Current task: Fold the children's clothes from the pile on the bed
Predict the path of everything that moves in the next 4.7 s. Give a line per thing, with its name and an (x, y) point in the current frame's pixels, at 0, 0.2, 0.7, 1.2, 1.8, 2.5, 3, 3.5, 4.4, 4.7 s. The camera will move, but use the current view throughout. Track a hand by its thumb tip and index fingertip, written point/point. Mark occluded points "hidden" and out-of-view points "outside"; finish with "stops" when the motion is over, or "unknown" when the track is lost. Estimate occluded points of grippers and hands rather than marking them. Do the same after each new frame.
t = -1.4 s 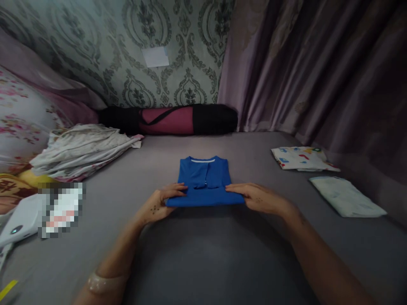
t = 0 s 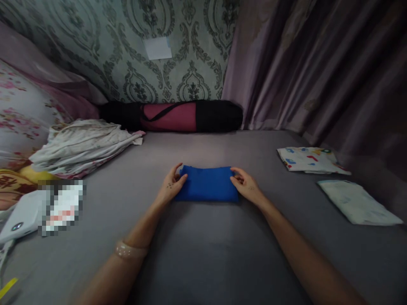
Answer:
left hand: (187, 174)/(184, 166) (185, 175)/(190, 173) (185, 176)/(189, 173) (177, 174)/(181, 171) (171, 176)/(177, 172) (168, 176)/(174, 170) (170, 175)/(176, 169) (198, 188)/(199, 176) (185, 178)/(177, 184) (193, 177)/(182, 185)
right hand: (231, 178)/(229, 171) (230, 180)/(225, 175) (233, 180)/(226, 176) (210, 178)/(215, 166) (195, 177)/(198, 165) (180, 178)/(184, 166) (176, 181)/(177, 170) (214, 183)/(212, 168) (231, 176)/(234, 179) (229, 185)/(228, 177)

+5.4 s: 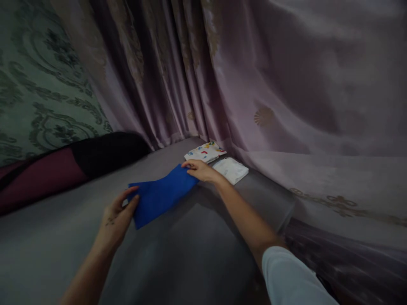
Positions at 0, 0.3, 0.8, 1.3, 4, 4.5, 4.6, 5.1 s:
blue child's shirt: (162, 194) (203, 173) (227, 167) (226, 170) hidden hidden hidden hidden
left hand: (141, 195)/(138, 188) (187, 182)/(183, 173) (217, 178)/(211, 169) (214, 183)/(214, 175) unknown
right hand: (189, 171)/(181, 167) (223, 155)/(215, 153) (246, 154)/(236, 149) (242, 163)/(235, 160) unknown

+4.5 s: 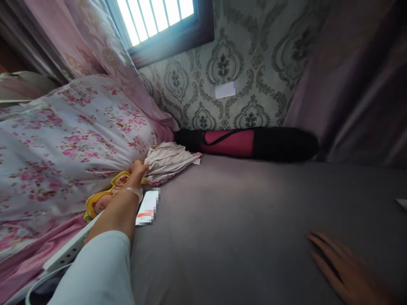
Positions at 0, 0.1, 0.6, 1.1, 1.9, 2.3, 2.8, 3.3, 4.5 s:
white dotted long-sleeve baby shirt: (169, 157) (170, 157) (174, 156) (206, 164) (236, 192) (241, 198) (251, 199) (266, 207) (266, 204)
right hand: (316, 259)/(306, 235) (316, 259)/(305, 236) (313, 258)/(301, 239) (314, 257)/(303, 240) (257, 205)/(265, 186) (265, 208)/(262, 195) (277, 197)/(273, 194) (295, 199)/(284, 191) (338, 205)/(323, 196)

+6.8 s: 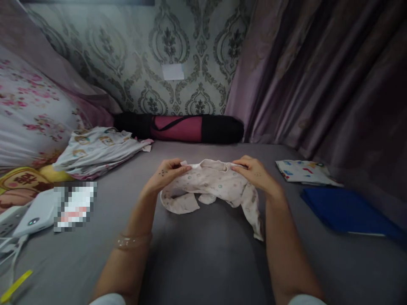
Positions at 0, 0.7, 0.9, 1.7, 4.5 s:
white dotted long-sleeve baby shirt: (213, 180) (218, 165) (219, 161) (216, 144) (220, 149)
left hand: (192, 167)/(187, 173) (179, 131)/(185, 129) (177, 121)/(182, 114) (186, 114)/(184, 119) unknown
right hand: (233, 166)/(229, 166) (255, 127)/(250, 126) (262, 120)/(259, 118) (259, 106)/(248, 109) (267, 109)/(254, 108)

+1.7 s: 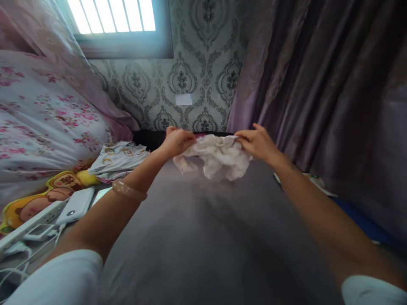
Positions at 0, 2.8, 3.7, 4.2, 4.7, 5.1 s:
white dotted long-sleeve baby shirt: (215, 155) (219, 160) (212, 205) (210, 211) (207, 205) (206, 204)
right hand: (243, 130)/(237, 131) (249, 131)/(242, 130) (237, 165)/(236, 167) (229, 177)/(229, 180) (223, 174)/(224, 176) (222, 173)/(223, 177)

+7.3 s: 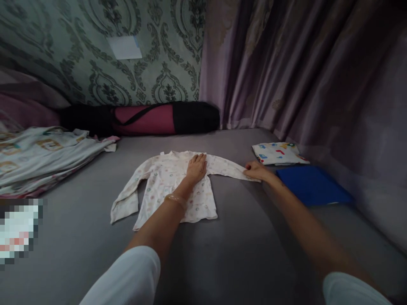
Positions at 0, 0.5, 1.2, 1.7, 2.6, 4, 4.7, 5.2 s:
right hand: (247, 171)/(245, 172) (252, 159)/(247, 156) (246, 164)/(243, 161) (213, 167)/(215, 160) (243, 174)/(250, 167) (158, 164)/(159, 158) (156, 165)/(158, 158) (154, 166)/(157, 158)

